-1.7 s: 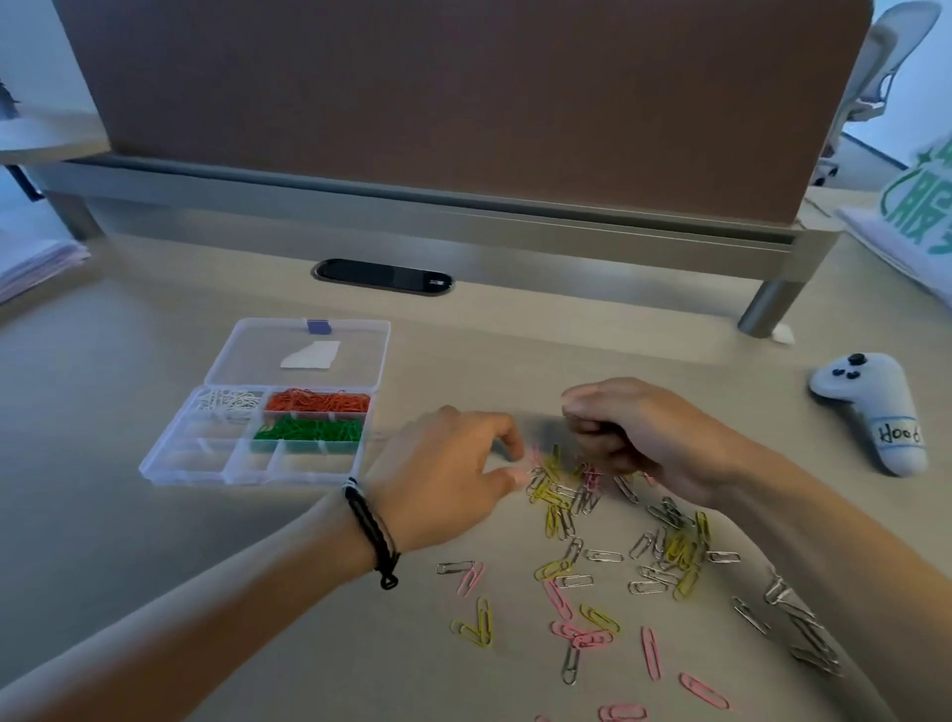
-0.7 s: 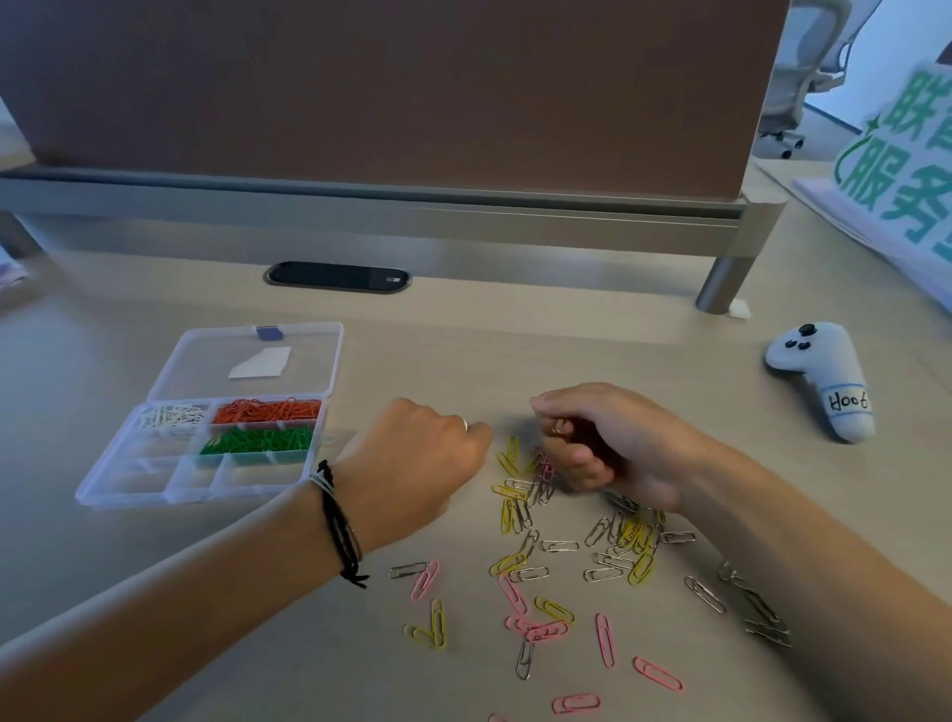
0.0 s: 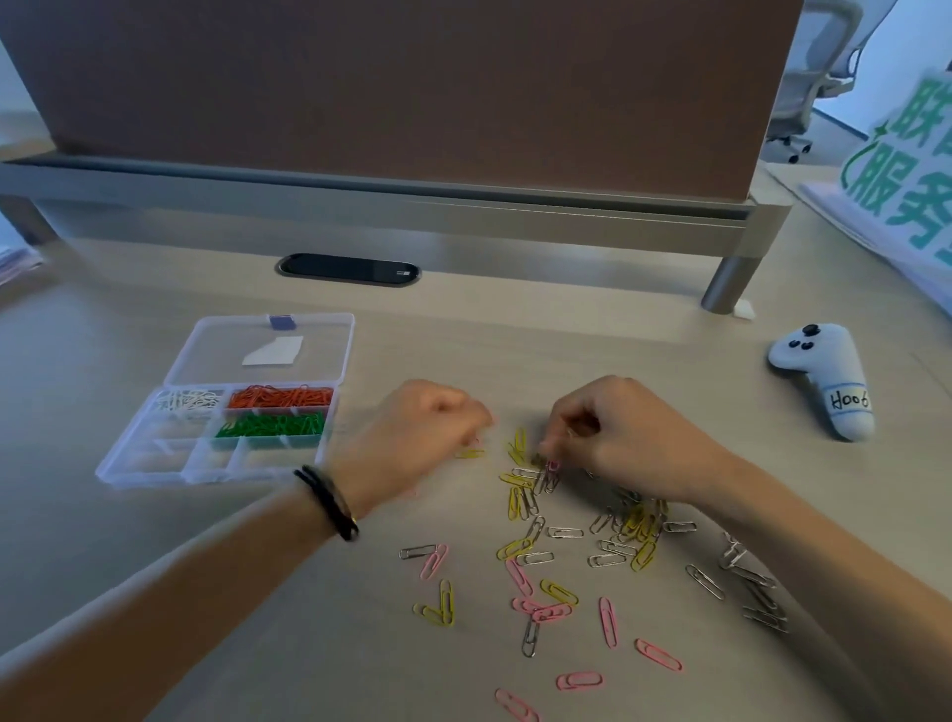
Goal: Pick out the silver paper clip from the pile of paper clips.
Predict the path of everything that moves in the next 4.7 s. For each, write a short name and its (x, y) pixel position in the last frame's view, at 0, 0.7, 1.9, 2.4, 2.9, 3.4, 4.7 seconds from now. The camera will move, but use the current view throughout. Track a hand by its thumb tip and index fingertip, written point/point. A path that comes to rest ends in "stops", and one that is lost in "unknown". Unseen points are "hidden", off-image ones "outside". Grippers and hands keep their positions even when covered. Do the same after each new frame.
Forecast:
bunch of silver paper clips: hidden hidden hidden (449, 430) hidden hidden (479, 488)
left hand: (490, 403)/(458, 443) (511, 437)/(509, 431) (532, 477)/(537, 483) (475, 407)/(480, 417) (422, 455)/(404, 503) (394, 556)/(390, 550) (523, 452)/(501, 494)
right hand: (540, 445)/(558, 460) (558, 462)/(538, 460) (602, 424)/(599, 434) (512, 495)/(523, 488) (504, 488)/(531, 491) (520, 473)/(504, 487) (576, 503)/(592, 500)

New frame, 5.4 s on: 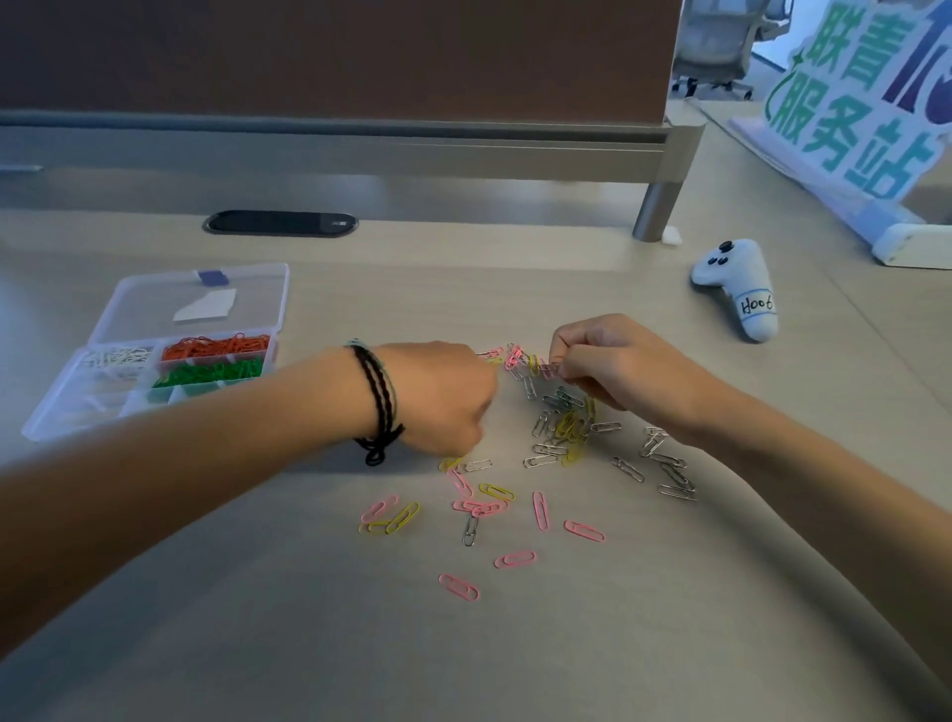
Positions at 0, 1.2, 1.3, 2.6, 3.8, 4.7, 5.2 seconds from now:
bunch of silver paper clips: hidden (499, 323) hidden hidden (604, 423) hidden hidden
left hand: (467, 415)/(440, 412) (502, 283)/(510, 270) (516, 285)/(545, 257) (642, 435)/(631, 437) (654, 385)/(632, 402) (659, 579)/(580, 614) (542, 473)/(536, 480)
right hand: (563, 368)/(573, 386) (510, 249)/(510, 276) (492, 264)/(494, 288) (680, 459)/(687, 465) (656, 371)/(628, 358) outside/(730, 687) (667, 526)/(697, 545)

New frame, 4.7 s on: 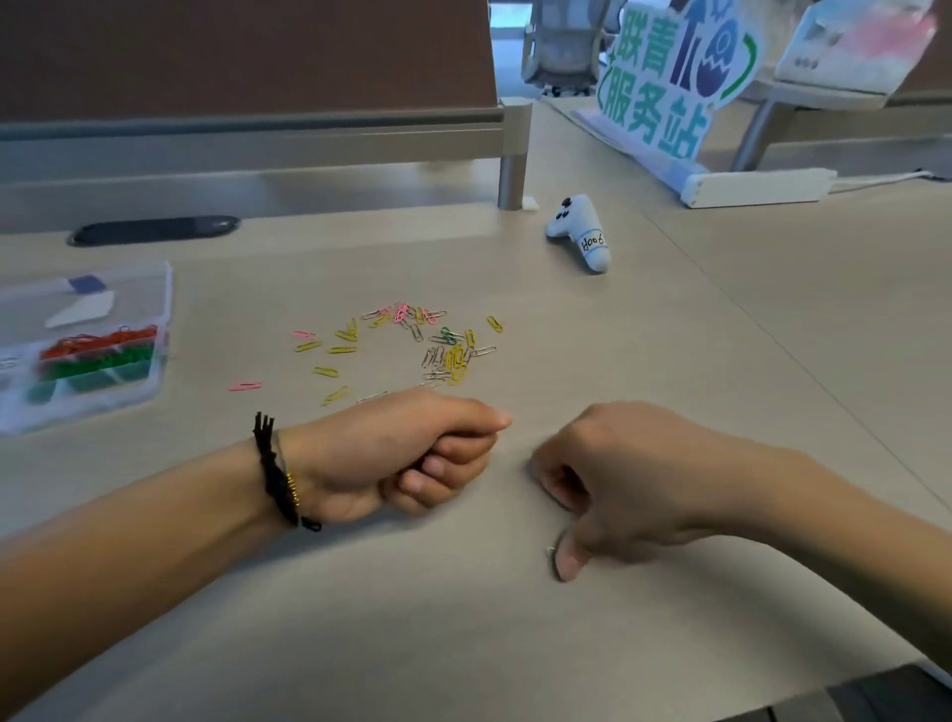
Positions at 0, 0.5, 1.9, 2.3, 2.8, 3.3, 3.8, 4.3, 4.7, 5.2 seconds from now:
left hand: (511, 421)/(448, 449) (423, 378)/(418, 385) (395, 376)/(392, 376) (349, 414)/(370, 400) (377, 384)/(372, 385) (387, 377)/(395, 364) (322, 420)/(338, 409) (347, 305)/(338, 320) (374, 308)/(389, 318) (342, 380)/(372, 354)
right hand: (553, 577)/(581, 497) (532, 405)/(550, 408) (441, 352)/(428, 346) (464, 343)/(476, 359) (452, 336)/(463, 333) (419, 371)/(436, 368) (426, 374)/(423, 376) (314, 301)/(301, 302) (423, 316)/(432, 318) (435, 316)/(453, 304)

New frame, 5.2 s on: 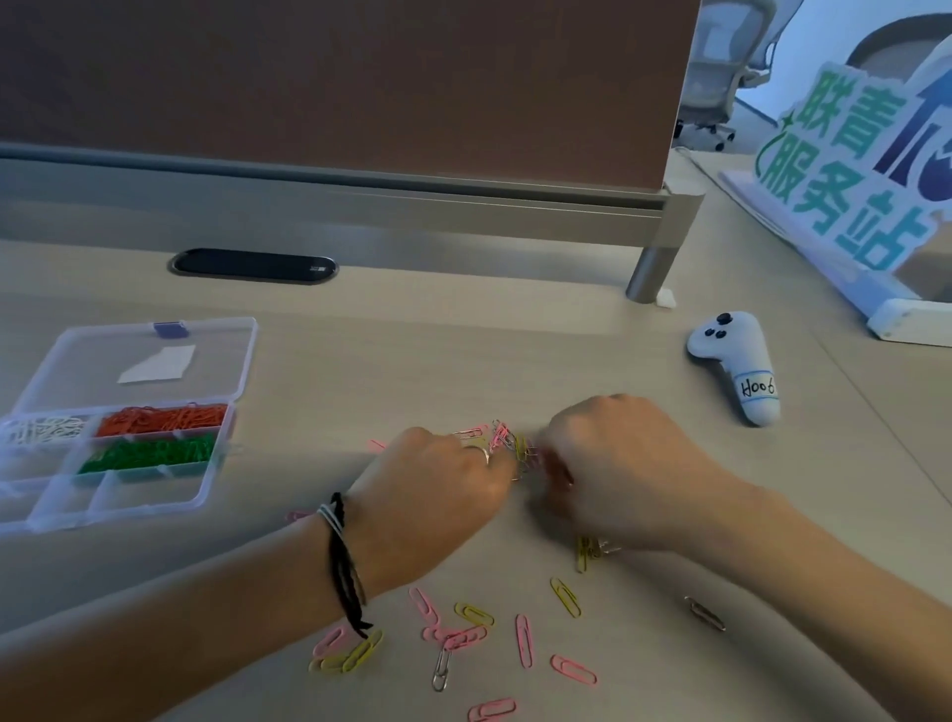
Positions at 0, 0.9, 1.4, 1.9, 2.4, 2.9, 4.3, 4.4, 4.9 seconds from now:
pink paper clip: hidden hidden hidden hidden (464, 386) (458, 412) (488, 397) (497, 395) (474, 394)
left hand: (414, 518)/(456, 496) (516, 430)/(490, 451) (509, 436)/(505, 435) (515, 430)/(514, 424) (465, 382)/(465, 395) (462, 389)/(467, 401) (472, 395)/(467, 411) (464, 391)/(466, 411) (443, 395)/(442, 421)
right hand: (547, 479)/(575, 473) (562, 472)/(592, 470) (592, 414)/(614, 429) (552, 424)/(549, 428) (545, 429)/(560, 431) (561, 384)/(573, 398) (485, 393)/(503, 440) (488, 400)/(499, 445) (488, 391)/(512, 442)

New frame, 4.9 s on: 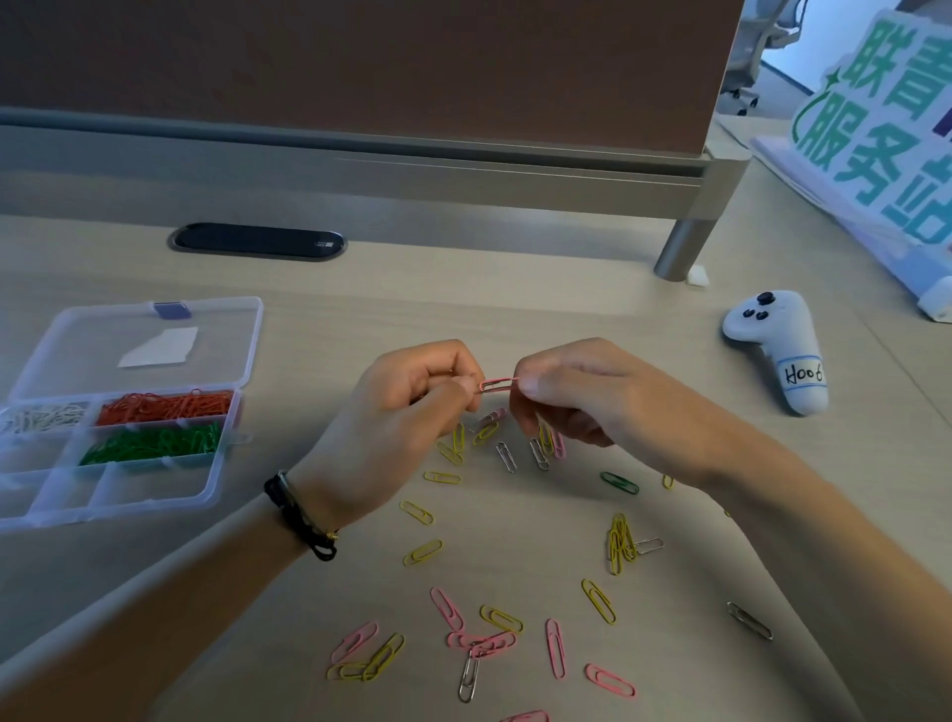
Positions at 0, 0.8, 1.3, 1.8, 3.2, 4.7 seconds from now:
pink paper clip: (500, 383) (519, 374) hidden hidden (509, 420) (492, 373)
silver paper clip: (489, 389) (497, 386) (508, 356) (497, 343) (477, 384) (475, 369)
left hand: (465, 383)/(463, 412) (473, 379)/(468, 408) (473, 347)/(489, 376) (477, 362)/(491, 368) (467, 382)/(471, 404) (457, 366)/(468, 390)
right hand: (515, 380)/(542, 436) (520, 358)/(513, 393) (525, 347)/(515, 387) (523, 347)/(514, 388) (493, 391)/(502, 429) (510, 352)/(513, 374)

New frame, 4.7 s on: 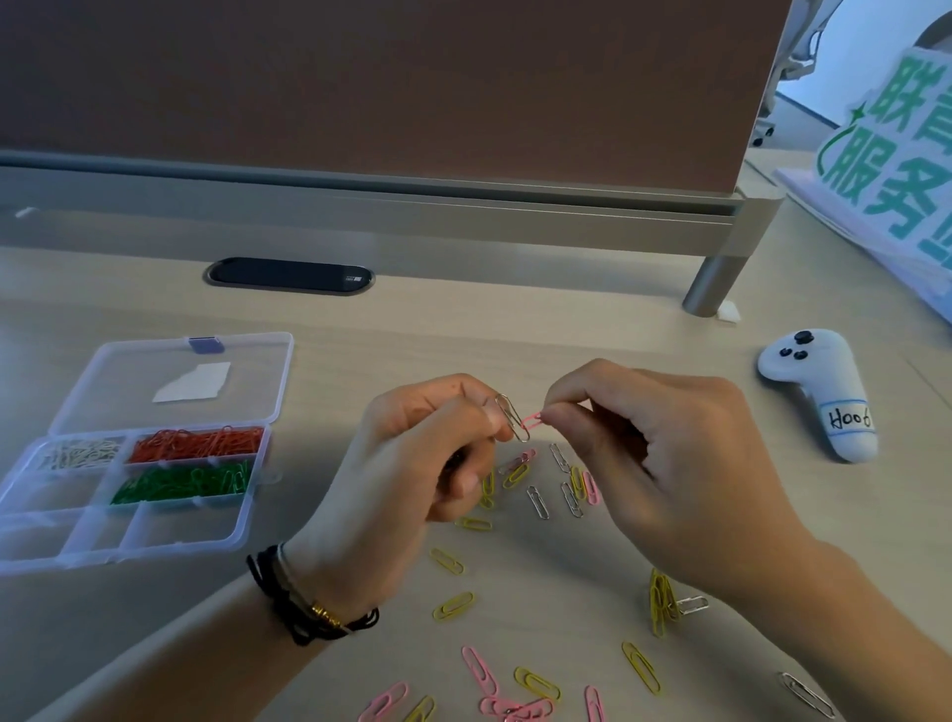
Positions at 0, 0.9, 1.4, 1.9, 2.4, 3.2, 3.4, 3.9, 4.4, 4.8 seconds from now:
pink paper clip: (531, 423) (545, 448) (554, 494) (534, 441) (534, 451) (533, 465) (569, 464) (573, 419) hidden hidden
silver paper clip: (515, 420) (520, 451) (526, 446) (531, 442) (536, 438) (522, 468) (540, 462) (563, 450) (560, 472) (545, 470)
left hand: (496, 416)/(508, 442) (516, 454)/(500, 476) (518, 502)/(500, 516) (520, 463)/(507, 483) (536, 430)/(526, 459) (532, 443)/(519, 499) (537, 426)/(495, 493) (540, 447)/(542, 462) (558, 483)/(551, 490) (542, 490)/(535, 498)
right hand: (551, 402)/(552, 423) (560, 421)/(560, 462) (529, 435)/(560, 505) (529, 464)/(557, 505) (532, 455)/(547, 459) (519, 486)/(536, 501) (544, 489)/(609, 496) (574, 425)/(605, 469) (556, 444)/(589, 492) (541, 449)/(580, 495)

